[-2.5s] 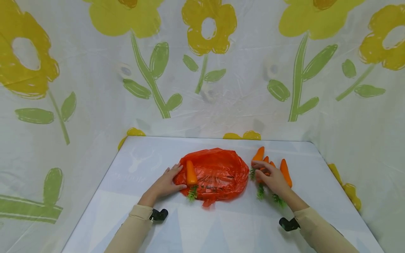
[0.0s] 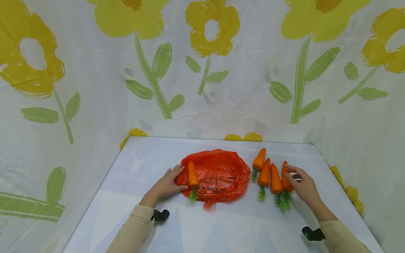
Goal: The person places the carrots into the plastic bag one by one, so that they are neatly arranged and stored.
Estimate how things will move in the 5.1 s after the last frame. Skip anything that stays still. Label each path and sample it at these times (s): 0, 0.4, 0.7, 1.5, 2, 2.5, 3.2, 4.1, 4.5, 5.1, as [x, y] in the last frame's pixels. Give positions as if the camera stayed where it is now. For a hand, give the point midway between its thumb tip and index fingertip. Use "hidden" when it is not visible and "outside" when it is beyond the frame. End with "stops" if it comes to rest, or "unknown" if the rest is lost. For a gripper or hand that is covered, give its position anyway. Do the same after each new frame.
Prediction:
right hand: [285, 171] [287, 173] [288, 175] [283, 179] [285, 180] [290, 181] stops

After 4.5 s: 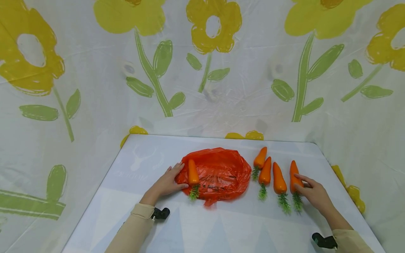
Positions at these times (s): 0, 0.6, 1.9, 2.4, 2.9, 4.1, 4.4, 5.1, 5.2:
orange toy carrot with green leaves: [296, 179] [295, 177] [289, 176] [284, 175] [280, 175] [271, 175] [268, 175] [259, 173] [259, 174]
right hand: [294, 180] [293, 179] [287, 179] [284, 178] [280, 177] [270, 176] [268, 176] [259, 176] [259, 176]

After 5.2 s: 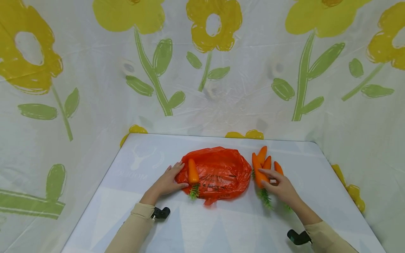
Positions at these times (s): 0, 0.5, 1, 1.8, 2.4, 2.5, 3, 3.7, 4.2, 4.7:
orange toy carrot with green leaves: [259, 173] [255, 172] [251, 173] [244, 173] [239, 175] [238, 175] [233, 176] [228, 176] [225, 176] [222, 175]
right hand: [259, 176] [256, 177] [251, 177] [245, 178] [239, 179] [238, 179] [233, 180] [227, 178] [225, 178] [221, 178]

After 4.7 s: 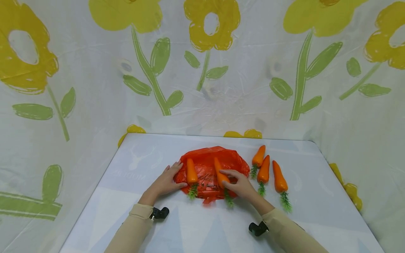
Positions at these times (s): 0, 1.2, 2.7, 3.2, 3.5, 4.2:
orange toy carrot with green leaves: [220, 175] [212, 173] [201, 173] stops
right hand: [219, 177] [209, 175] [197, 175] stops

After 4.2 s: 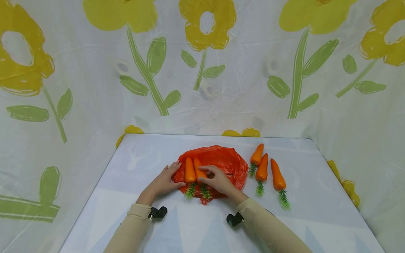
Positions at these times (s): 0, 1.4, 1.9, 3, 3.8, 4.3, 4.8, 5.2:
right hand: [197, 174] [208, 171] [215, 169] [226, 169] [235, 169] [241, 168] [247, 168] [254, 168]

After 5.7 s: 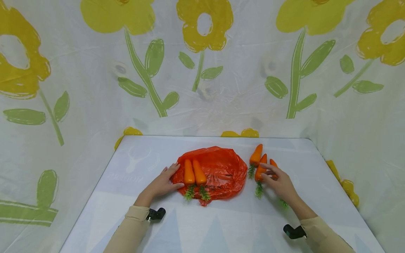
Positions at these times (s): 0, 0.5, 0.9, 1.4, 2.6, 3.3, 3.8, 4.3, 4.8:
right hand: [260, 170] [268, 169] [271, 169] [275, 172] [274, 179] stops

